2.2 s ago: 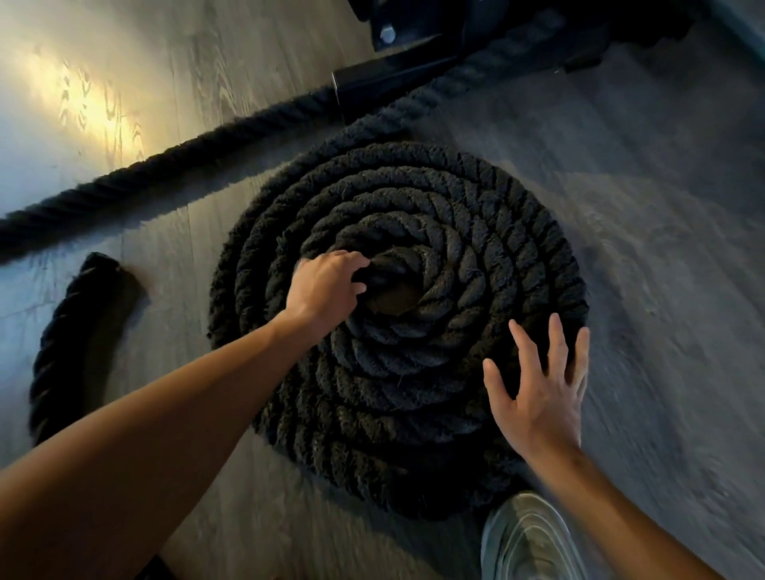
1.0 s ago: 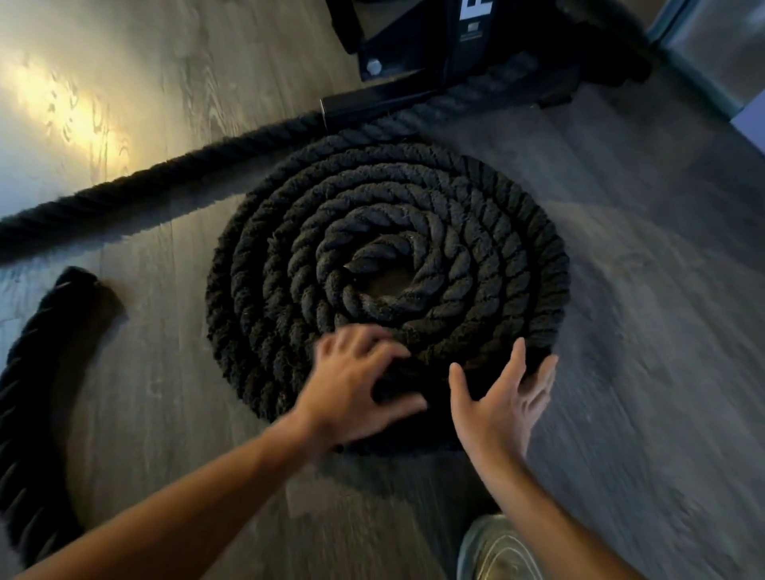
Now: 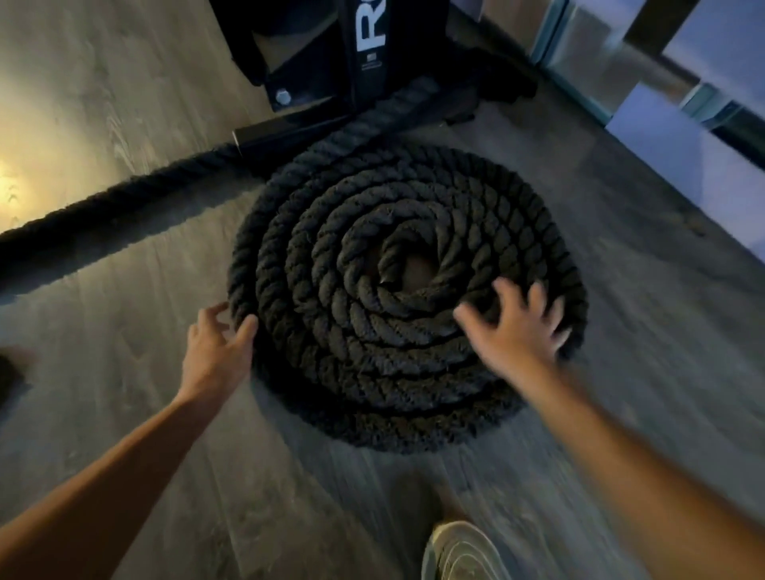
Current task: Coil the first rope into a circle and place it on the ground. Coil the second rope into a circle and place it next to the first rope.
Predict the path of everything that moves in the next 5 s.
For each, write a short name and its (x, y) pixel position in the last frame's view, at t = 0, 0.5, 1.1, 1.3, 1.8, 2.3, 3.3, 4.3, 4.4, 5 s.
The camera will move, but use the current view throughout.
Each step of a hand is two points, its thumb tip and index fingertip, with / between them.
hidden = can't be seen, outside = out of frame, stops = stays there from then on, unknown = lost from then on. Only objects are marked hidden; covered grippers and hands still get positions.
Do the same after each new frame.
thick black battle rope: (406, 285) (451, 272) (506, 242) (515, 237) (562, 211) (435, 244) stops
thick black battle rope: (102, 215) (102, 215) (102, 215) (102, 215) (102, 215) (102, 215) (241, 479) (312, 395) (338, 416) (315, 508)
left hand: (253, 307)/(230, 304) (324, 289)/(286, 281) (385, 278)/(360, 256) (403, 288)/(365, 269) (481, 330)/(463, 302) (108, 442)/(107, 423) (257, 486)/(262, 424) (279, 405)/(291, 366) (319, 429)/(330, 400) (201, 479)/(215, 446)
right hand: (442, 326)/(483, 290) (456, 438)/(439, 338) (384, 361)/(387, 308) (424, 367)/(415, 320) (542, 347)/(521, 312) (240, 395)/(230, 372) (319, 332)/(381, 333) (386, 296)/(366, 232) (405, 299)/(357, 252) (301, 391)/(229, 413)

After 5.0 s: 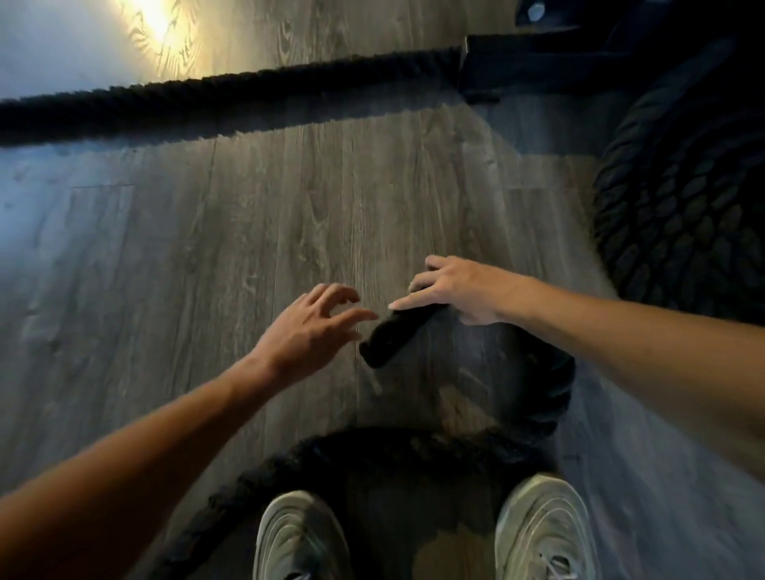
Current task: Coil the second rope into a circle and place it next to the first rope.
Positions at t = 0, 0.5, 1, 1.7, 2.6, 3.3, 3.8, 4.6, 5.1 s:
thick black battle rope: (478, 401) (490, 380) (436, 335) (416, 337) (439, 318) (447, 318) (440, 302) (423, 328) (430, 335)
left hand: (354, 338)/(375, 317) (393, 377)/(419, 350) (442, 359)/(396, 348) (436, 333)/(384, 351) (402, 367)/(409, 328) (353, 342)/(388, 320) (380, 343)/(371, 316) (363, 300)/(356, 268) (340, 302)/(335, 264)
right hand: (453, 306)/(391, 296) (451, 331)/(442, 271) (472, 323)/(477, 294) (436, 321)/(463, 311) (454, 269)/(489, 271) (438, 316)/(495, 258) (477, 301)/(492, 289) (442, 310)/(486, 281) (448, 291)/(476, 250)

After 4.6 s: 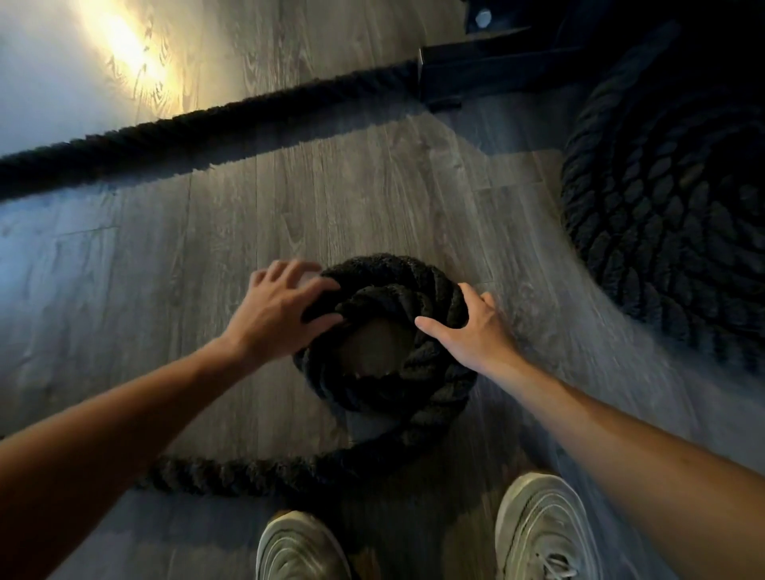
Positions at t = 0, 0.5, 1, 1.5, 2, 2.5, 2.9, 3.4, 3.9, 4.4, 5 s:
thick black battle rope: (385, 341) (392, 346) (417, 342) (416, 341) (395, 331) (367, 356) (366, 357) (365, 340) (365, 339) (358, 325) (378, 327)
left hand: (340, 316)/(331, 285) (319, 320)/(311, 283) (351, 372)/(345, 284) (370, 361)/(399, 341) (385, 365)/(376, 331) (412, 350)/(370, 349) (399, 417)/(375, 343) (354, 435)/(367, 331) (336, 429)/(354, 344) (369, 403)/(352, 332) (331, 338)/(311, 283)
right hand: (419, 317)/(463, 284) (422, 298)/(448, 254) (425, 283)/(474, 250) (445, 351)/(505, 301) (436, 312)/(464, 263) (427, 329)/(466, 293) (422, 335)/(467, 291) (411, 296)/(445, 254) (437, 356)/(476, 321) (432, 309)/(457, 271) (442, 336)/(479, 309)

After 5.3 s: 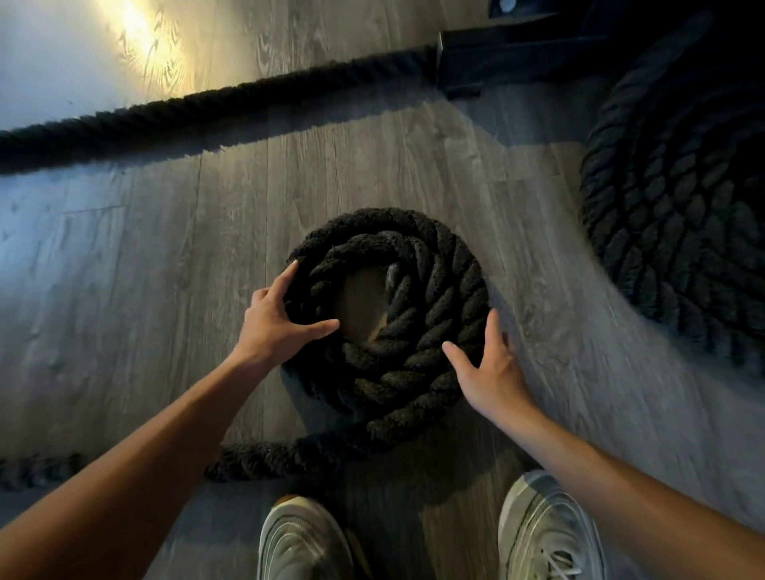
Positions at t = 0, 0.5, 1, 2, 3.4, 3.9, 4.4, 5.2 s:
thick black battle rope: (385, 317) (383, 312) (383, 313) (377, 313) (379, 312) (381, 310) (376, 305) (373, 299)
left hand: (337, 326)/(301, 266) (303, 334)/(269, 289) (299, 296)/(288, 283) (284, 308)/(259, 304) (298, 357)/(245, 325) (281, 293)/(257, 270) (296, 346)/(259, 325) (293, 340)/(250, 315)
right hand: (450, 338)/(496, 304) (464, 268)/(481, 265) (466, 325)/(497, 308) (469, 336)/(500, 301) (474, 258)/(488, 264) (464, 349)/(504, 328) (474, 268)/(493, 267) (479, 274)/(501, 249)

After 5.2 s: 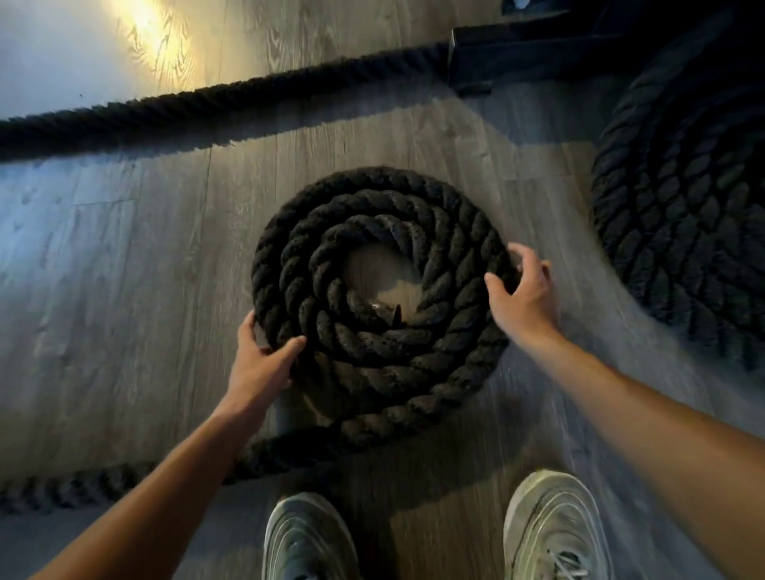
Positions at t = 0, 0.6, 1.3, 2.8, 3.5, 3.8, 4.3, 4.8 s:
left hand: (301, 336)/(258, 310) (283, 294)/(257, 273) (284, 311)/(236, 290) (279, 342)/(237, 313) (264, 296)/(242, 272) (285, 345)/(241, 319) (265, 300)/(240, 281) (305, 360)/(248, 340)
right hand: (489, 273)/(511, 249) (468, 361)/(517, 334) (474, 315)/(513, 297) (484, 249)/(508, 236) (483, 320)/(521, 297) (494, 263)/(517, 246) (476, 347)/(522, 315) (500, 267)/(527, 264)

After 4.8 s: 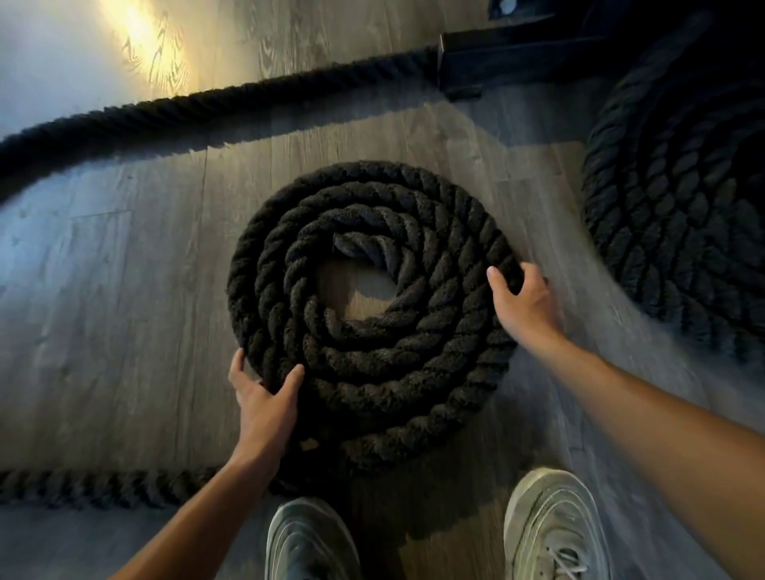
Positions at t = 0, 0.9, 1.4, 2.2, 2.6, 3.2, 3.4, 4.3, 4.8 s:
thick black battle rope: (374, 301) (375, 302) (374, 297) (373, 294) (373, 293) (376, 292) (376, 291) (378, 284) (382, 287)
left hand: (302, 365)/(246, 347) (289, 367)/(233, 353) (254, 324)/(215, 296) (250, 317)/(209, 293) (269, 342)/(235, 309) (257, 311)/(236, 302) (255, 315)/(225, 292) (257, 299)/(230, 279) (287, 350)/(240, 329)
right hand: (494, 268)/(521, 265) (494, 285)/(524, 258) (477, 352)/(528, 321) (473, 352)/(523, 330) (488, 312)/(530, 284) (485, 344)/(527, 321) (491, 333)/(528, 303) (496, 327)/(533, 309) (511, 262)/(531, 266)

